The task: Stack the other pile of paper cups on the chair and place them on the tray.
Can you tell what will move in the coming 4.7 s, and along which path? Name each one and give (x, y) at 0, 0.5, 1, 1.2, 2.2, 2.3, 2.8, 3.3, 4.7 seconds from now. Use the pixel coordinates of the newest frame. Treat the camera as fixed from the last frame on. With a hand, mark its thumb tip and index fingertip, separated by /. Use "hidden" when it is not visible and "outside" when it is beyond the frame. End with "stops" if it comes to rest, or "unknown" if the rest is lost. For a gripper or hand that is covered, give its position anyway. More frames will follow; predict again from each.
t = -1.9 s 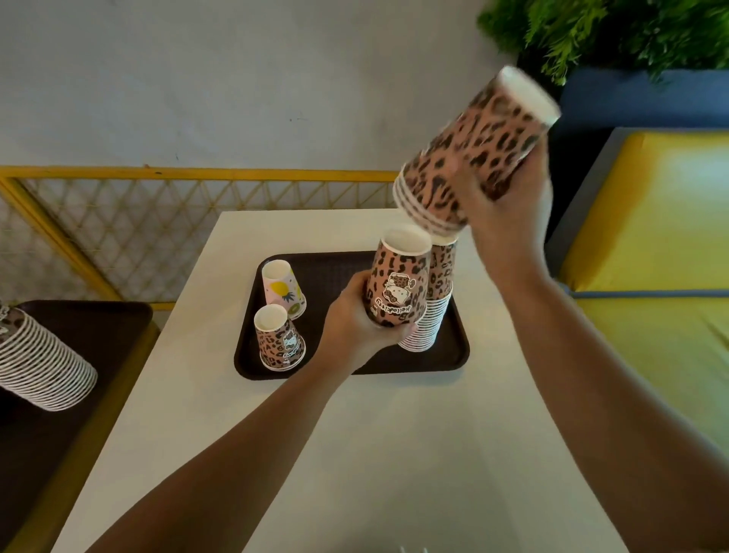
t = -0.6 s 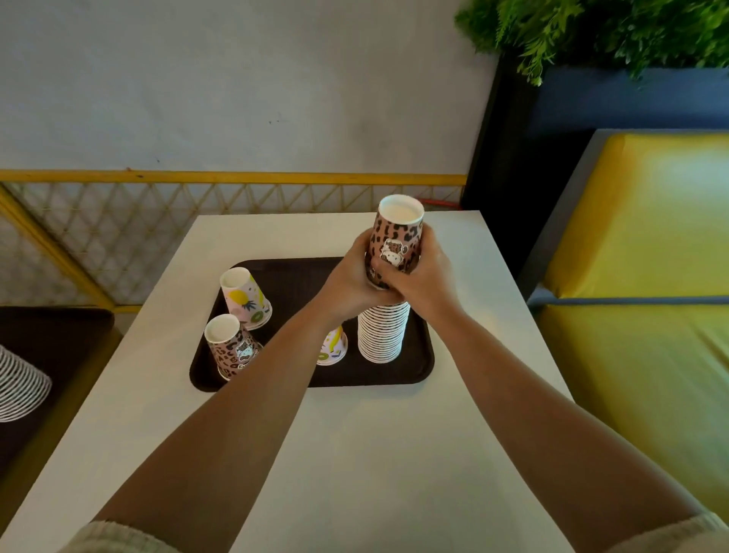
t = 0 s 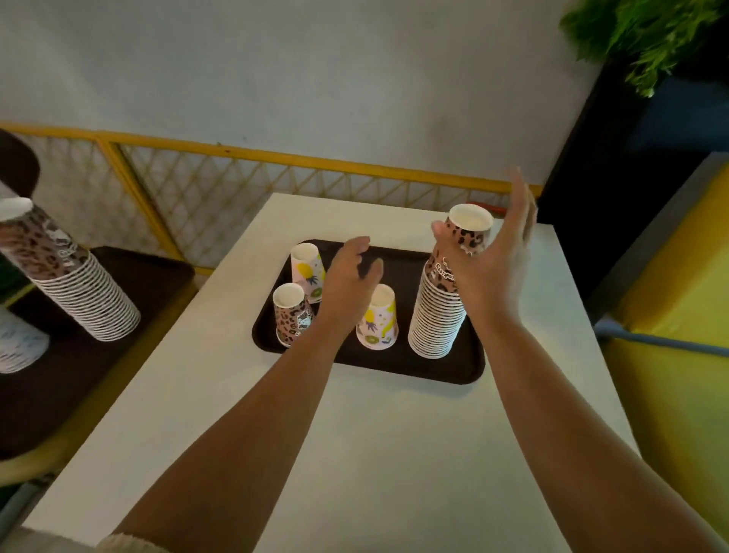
stack of pink fruit-print paper cups: (16, 342) (16, 342) outside outside outside outside (3, 263) (232, 282) (323, 300)
left hand: (378, 260)/(368, 237) (113, 240)/(108, 228) outside outside (31, 346)/outside (23, 343)/outside (103, 346)/(61, 298) (271, 375)/(257, 314) (328, 368)/(310, 314)
right hand: (437, 217)/(512, 173) (166, 244)/(172, 213) outside outside outside outside outside/(1, 201) (200, 250)/(239, 213) (378, 144)/(404, 152)

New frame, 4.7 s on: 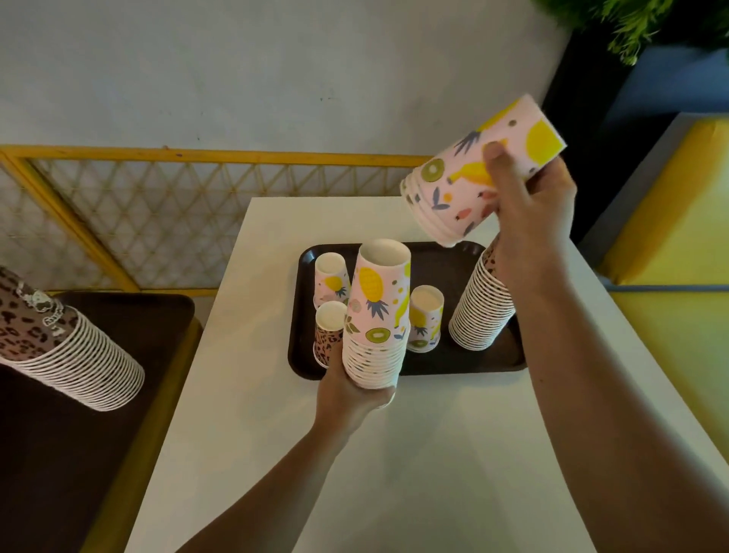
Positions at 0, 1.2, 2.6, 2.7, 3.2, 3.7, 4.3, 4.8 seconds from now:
right hand: (487, 145)/(495, 148) (375, 281)/(395, 243) (391, 277)/(414, 233) (373, 294)/(400, 244) (379, 285)/(404, 252) (479, 203)/(498, 195) (377, 310)/(417, 254) (371, 305)/(400, 272)

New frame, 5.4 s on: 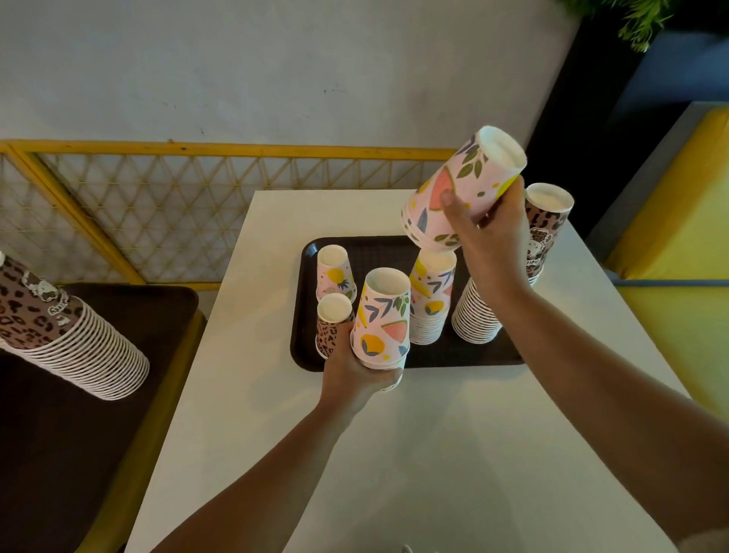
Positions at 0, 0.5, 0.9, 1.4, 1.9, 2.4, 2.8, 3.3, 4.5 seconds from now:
stack of pink fruit-print paper cups: (382, 322) (385, 320) (396, 321) (406, 317) (389, 317) (386, 313) (395, 312) (398, 337) (398, 310)
left hand: (401, 370)/(366, 316) (407, 365)/(369, 315) (417, 371)/(381, 320) (421, 371)/(382, 319) (410, 360)/(373, 315) (407, 356)/(367, 311) (421, 358)/(381, 309) (420, 373)/(380, 319) (426, 362)/(385, 307)
right hand: (442, 193)/(477, 174) (428, 255)/(460, 215) (384, 329)/(406, 272) (408, 299)/(429, 264) (448, 193)/(484, 169) (435, 244)/(477, 207) (378, 318)/(415, 267) (404, 268)/(432, 240) (377, 320)/(419, 266)

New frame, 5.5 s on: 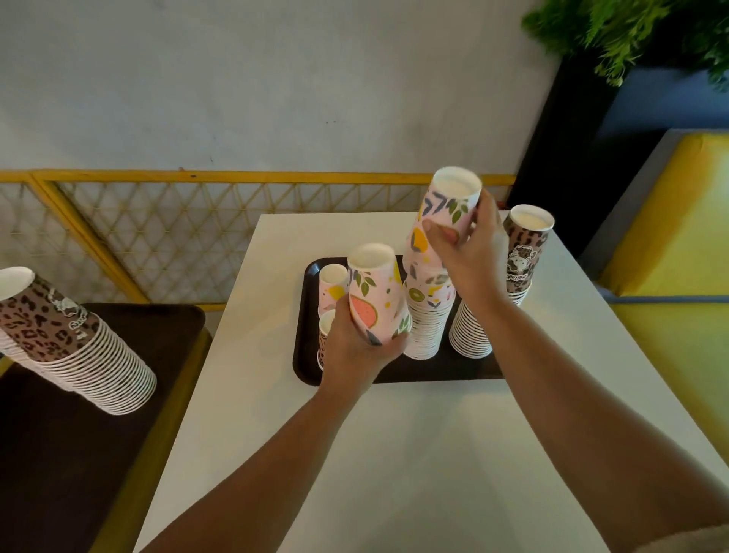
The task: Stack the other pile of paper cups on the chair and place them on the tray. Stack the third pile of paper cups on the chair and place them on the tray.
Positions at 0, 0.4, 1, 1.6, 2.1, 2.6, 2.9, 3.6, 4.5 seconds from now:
stack of pink fruit-print paper cups: (377, 294) (408, 205) (429, 270) (419, 303) stops
stack of leopard-print paper cups: (75, 344) (75, 344) (75, 344) (75, 344) (75, 344) (43, 348) (57, 339) (114, 325) (271, 306)
left hand: (410, 333)/(365, 286) (447, 257)/(398, 205) (410, 228)/(429, 235) (385, 242)/(385, 239) (163, 273)/(146, 258) (52, 318)/outside (88, 342)/(41, 303) (142, 387)/(110, 345) (281, 376)/(261, 330)
right hand: (422, 222)/(462, 194) (405, 210)/(460, 148) (417, 253)/(454, 218) (423, 253)/(469, 213) (228, 270)/(240, 224) (21, 308)/(37, 260) outside/(34, 263) (38, 315)/(82, 273) (206, 270)/(258, 226)

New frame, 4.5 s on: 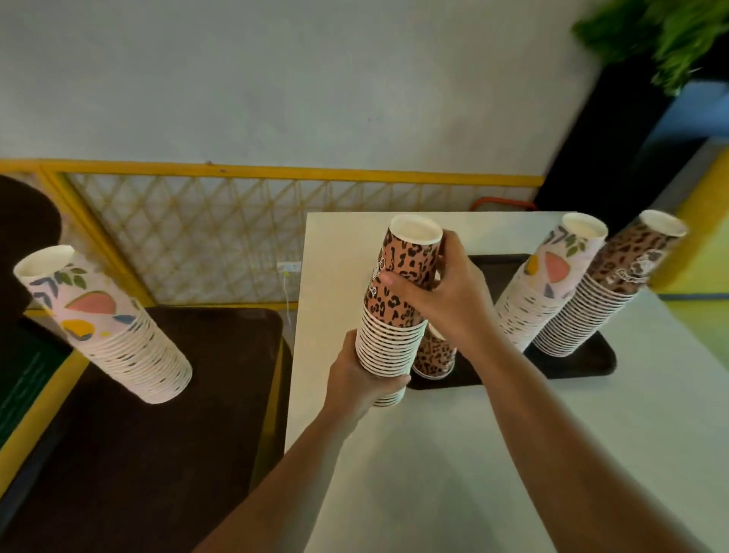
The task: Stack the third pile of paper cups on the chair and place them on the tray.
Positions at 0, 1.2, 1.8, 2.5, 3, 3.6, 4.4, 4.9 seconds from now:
stack of leopard-print paper cups: (396, 310) (385, 329) (387, 324) (412, 323) (412, 345) (393, 330) (424, 321) (406, 335)
left hand: (412, 382)/(377, 335) (420, 382)/(377, 343) (416, 377)/(376, 338) (434, 382)/(391, 337) (441, 388)/(404, 348) (424, 381)/(385, 343) (446, 378)/(407, 337) (436, 381)/(397, 342)
right hand: (380, 275)/(417, 229) (497, 217)/(528, 196) (428, 339)/(453, 304) (413, 302)/(431, 258) (461, 252)/(475, 232) (458, 304)/(490, 276) (424, 296)/(442, 263) (501, 214)/(520, 201)

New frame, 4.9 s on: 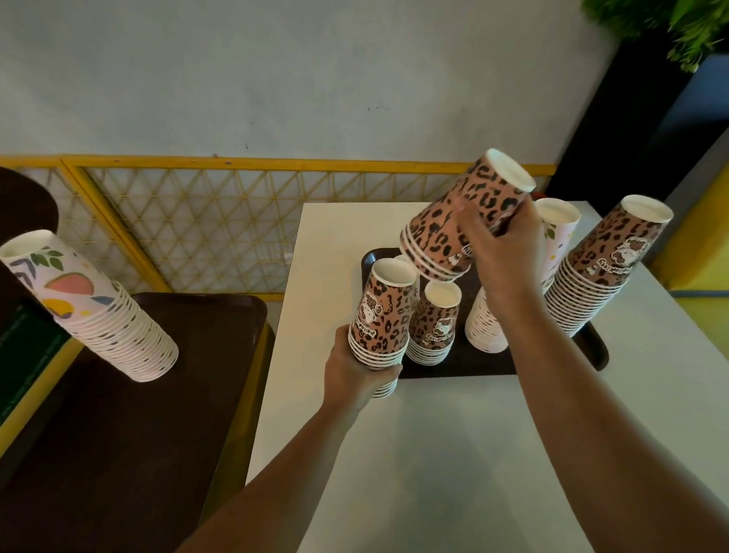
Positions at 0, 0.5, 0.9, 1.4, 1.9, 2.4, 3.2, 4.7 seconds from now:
stack of leopard-print paper cups: (382, 324) (375, 318) (380, 316) (389, 313) (383, 320) (382, 314) (399, 316) (400, 313)
left hand: (402, 370)/(367, 330) (400, 363)/(364, 325) (406, 361)/(367, 321) (409, 363)/(371, 322) (407, 363)/(370, 322) (408, 355)/(367, 314) (419, 361)/(384, 317) (417, 361)/(385, 309)
right hand: (455, 199)/(482, 185) (427, 282)/(466, 254) (380, 298)/(419, 245) (378, 293)/(412, 258) (451, 220)/(505, 194) (426, 267)/(468, 230) (383, 287)/(424, 243) (374, 309)/(415, 263)

